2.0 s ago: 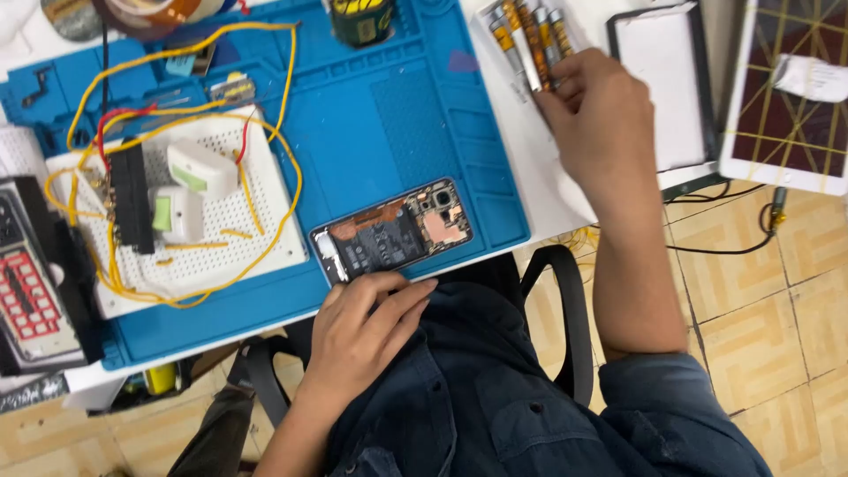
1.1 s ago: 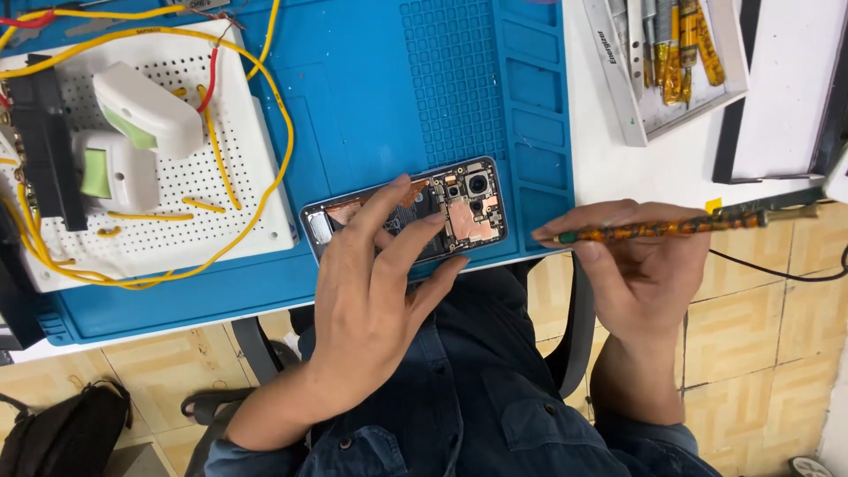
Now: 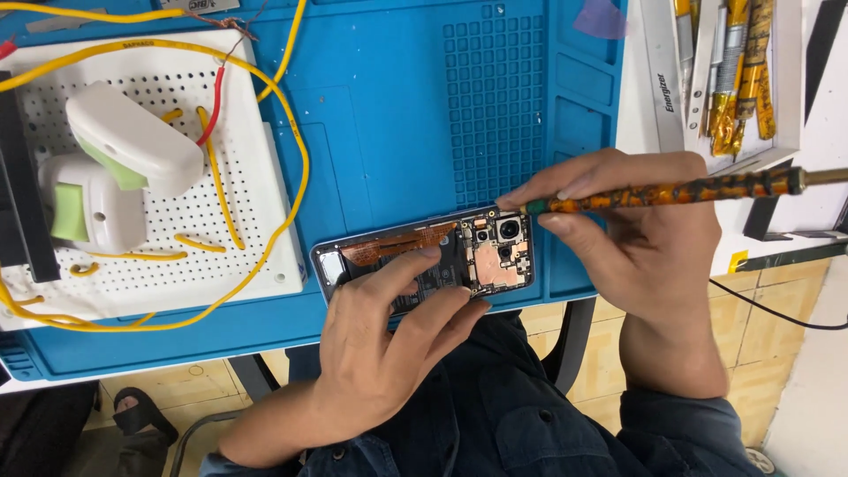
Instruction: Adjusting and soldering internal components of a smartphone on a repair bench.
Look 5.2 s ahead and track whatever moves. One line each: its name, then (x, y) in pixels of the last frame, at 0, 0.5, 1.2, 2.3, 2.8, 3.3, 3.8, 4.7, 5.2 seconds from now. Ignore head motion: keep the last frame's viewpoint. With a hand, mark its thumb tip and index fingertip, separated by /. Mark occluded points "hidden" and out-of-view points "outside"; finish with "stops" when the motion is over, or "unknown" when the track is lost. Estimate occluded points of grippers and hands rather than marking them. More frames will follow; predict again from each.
orange tape-wrapped screwdriver with green collar: (676, 193) (661, 221) (649, 254) (638, 208) (636, 156) (628, 200) (648, 229) (613, 221) (618, 261)
left hand: (478, 304)/(459, 288) (478, 300)/(461, 289) (478, 299)/(462, 289) (477, 298)/(458, 286) (474, 299)/(454, 273) stops
right hand: (549, 213)/(572, 186) (536, 227)/(545, 200) (531, 245)/(544, 219) (526, 223)/(532, 198) (512, 205)/(507, 185) (522, 221)/(527, 192) (527, 229)/(537, 206) (525, 232)/(530, 197) (515, 250)/(519, 224)

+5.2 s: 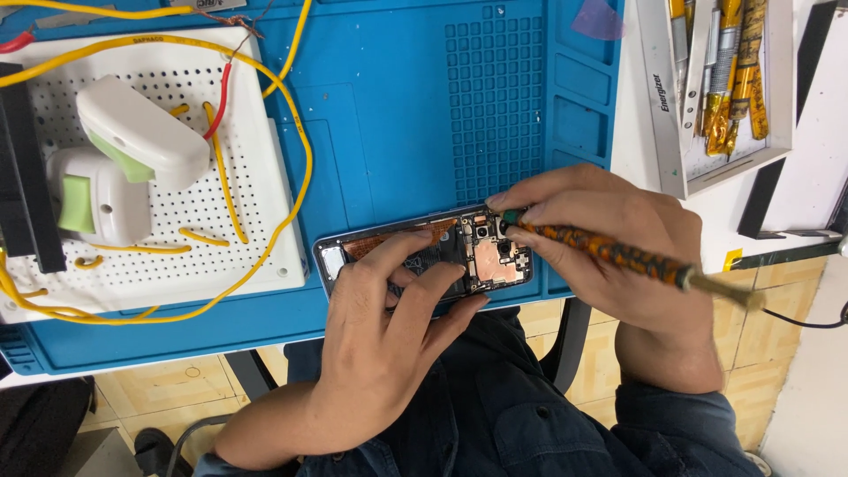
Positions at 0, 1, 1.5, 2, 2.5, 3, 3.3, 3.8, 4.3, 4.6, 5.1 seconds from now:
opened smartphone with exposed internals: (424, 260) (426, 260) (423, 260) (428, 251) (439, 250) (437, 250) (437, 250) (429, 255) (436, 254) (438, 261) (464, 278)
orange tape-wrapped screwdriver with green collar: (616, 254) (568, 320) (587, 248) (749, 299) (695, 349) (640, 383) (649, 380) (730, 245) (743, 239) (820, 128) (779, 90)
left hand: (473, 291)/(455, 263) (475, 290)/(454, 267) (474, 293)/(456, 265) (485, 284)/(469, 240) (498, 275)/(470, 237) (496, 272)/(474, 235) (494, 273)/(473, 234) (489, 278)/(468, 226) (493, 278)/(469, 225) (476, 303)/(475, 222) (482, 297)/(498, 227)
right hand: (515, 245)/(519, 219) (499, 262)/(489, 240) (506, 243)/(504, 217) (626, 266)/(661, 261) (597, 304)/(613, 292) (558, 312)/(579, 309) (562, 314)/(583, 312) (592, 209)/(624, 193) (613, 206)/(642, 192) (739, 176)/(722, 154) (716, 95)/(751, 113)

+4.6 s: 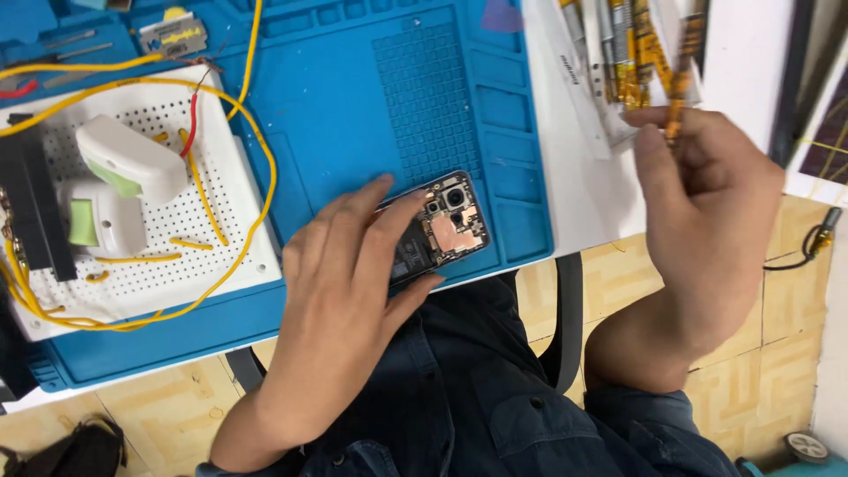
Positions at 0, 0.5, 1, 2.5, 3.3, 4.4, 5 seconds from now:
opened smartphone with exposed internals: (394, 238) (416, 248) (411, 250) (377, 280) (374, 288) (367, 291) (371, 305)
orange tape-wrapped screwdriver with green collar: (684, 73) (651, 45) (659, 21) (623, 58) stops
left hand: (436, 274)/(417, 199) (442, 268)/(430, 195) (442, 267)/(439, 211) (404, 281)/(379, 246) (398, 281)/(375, 260) (393, 285)/(371, 264) (393, 303)/(377, 287)
right hand: (649, 129)/(632, 113) (627, 66)/(658, 76) (657, 49)/(659, 57) (427, 261)/(411, 227) (418, 276)/(405, 240) (411, 276)/(394, 244) (420, 291)/(405, 258)

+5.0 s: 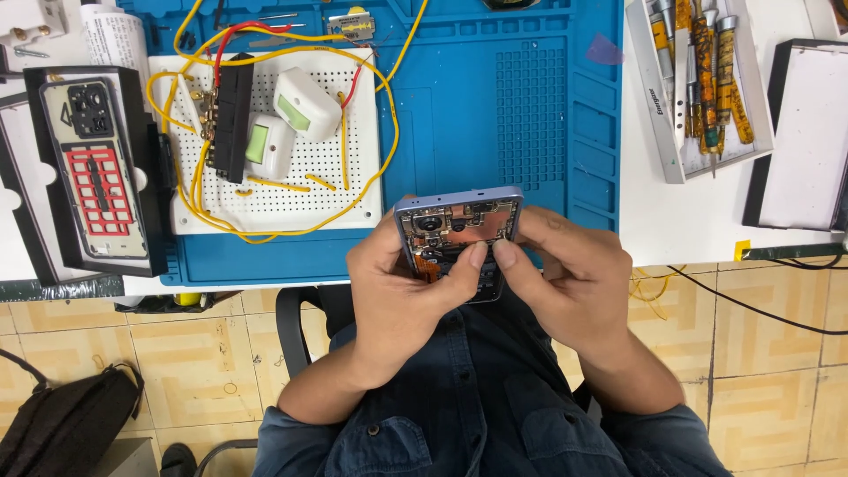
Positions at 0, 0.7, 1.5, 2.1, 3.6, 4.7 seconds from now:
opened smartphone with exposed internals: (460, 248) (453, 252) (454, 245) (460, 240) (480, 244) (488, 237)
left hand: (483, 245)/(473, 228) (479, 251)/(468, 237) (483, 241)/(466, 229) (483, 237)/(474, 216) (459, 254)/(459, 224) (465, 246)/(467, 223)
right hand: (502, 246)/(494, 218) (492, 253)/(484, 224) (493, 244)/(484, 218) (495, 238)/(492, 212) (473, 239)/(496, 219) (478, 233)/(506, 218)

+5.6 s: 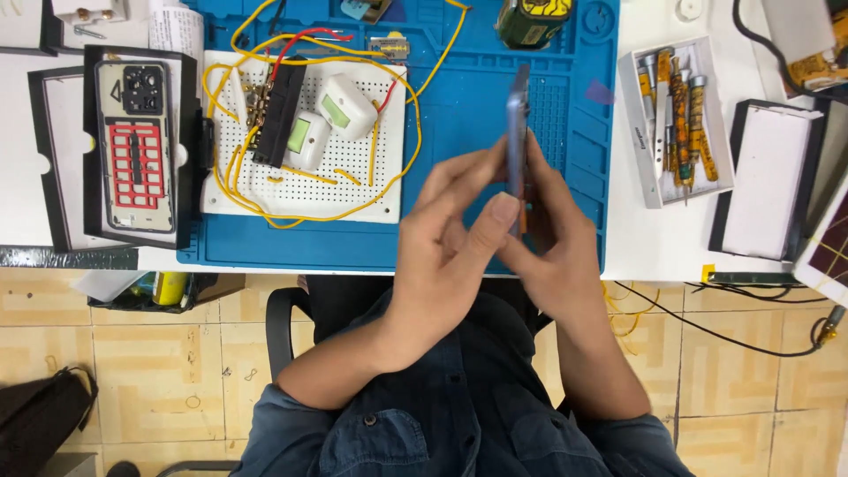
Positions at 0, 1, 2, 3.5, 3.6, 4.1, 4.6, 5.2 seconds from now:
opened smartphone with exposed internals: (518, 152) (502, 272) (512, 269) (499, 200) (497, 199) stops
left hand: (506, 204)/(506, 145) (464, 253)/(486, 211) (512, 283)/(496, 173) (489, 226)/(498, 192) (491, 228)/(495, 192) (493, 225)/(495, 189) (493, 222)/(498, 193) (486, 227)/(485, 215)
right hand: (490, 220)/(526, 137) (511, 318)/(517, 236) (566, 331)/(519, 238) (507, 187)/(502, 185) (500, 183)/(497, 182) (496, 178)/(492, 174) (555, 171)/(553, 171) (524, 165)/(524, 168)

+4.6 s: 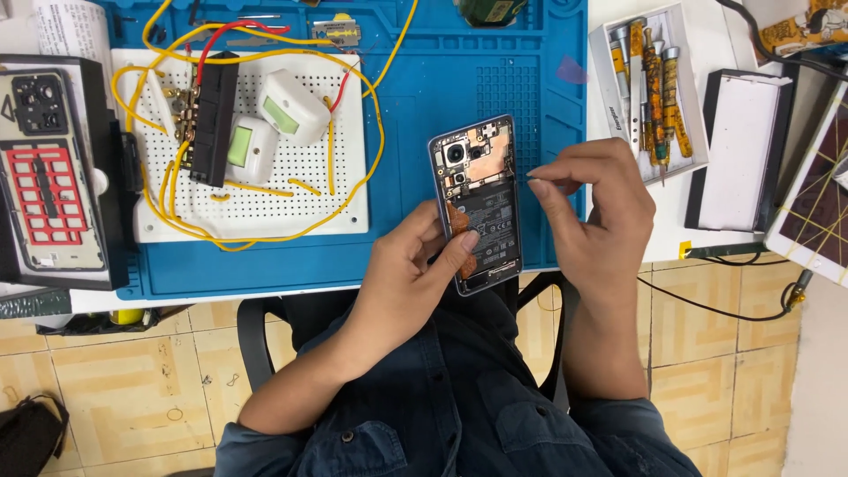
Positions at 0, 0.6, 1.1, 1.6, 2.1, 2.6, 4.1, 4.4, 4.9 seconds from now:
opened smartphone with exposed internals: (477, 205) (473, 197) (460, 132) (474, 182) (463, 196) (467, 191) (435, 190) stops
left hand: (475, 230)/(477, 197) (467, 233)/(464, 219) (447, 213)/(449, 153) (476, 203)/(462, 159) (492, 222)/(454, 143) (480, 228)/(465, 129) (407, 236)/(378, 198) (299, 225)/(296, 205) (298, 223)/(302, 209)
right hand: (537, 171)/(536, 173) (503, 163)/(503, 166) unknown

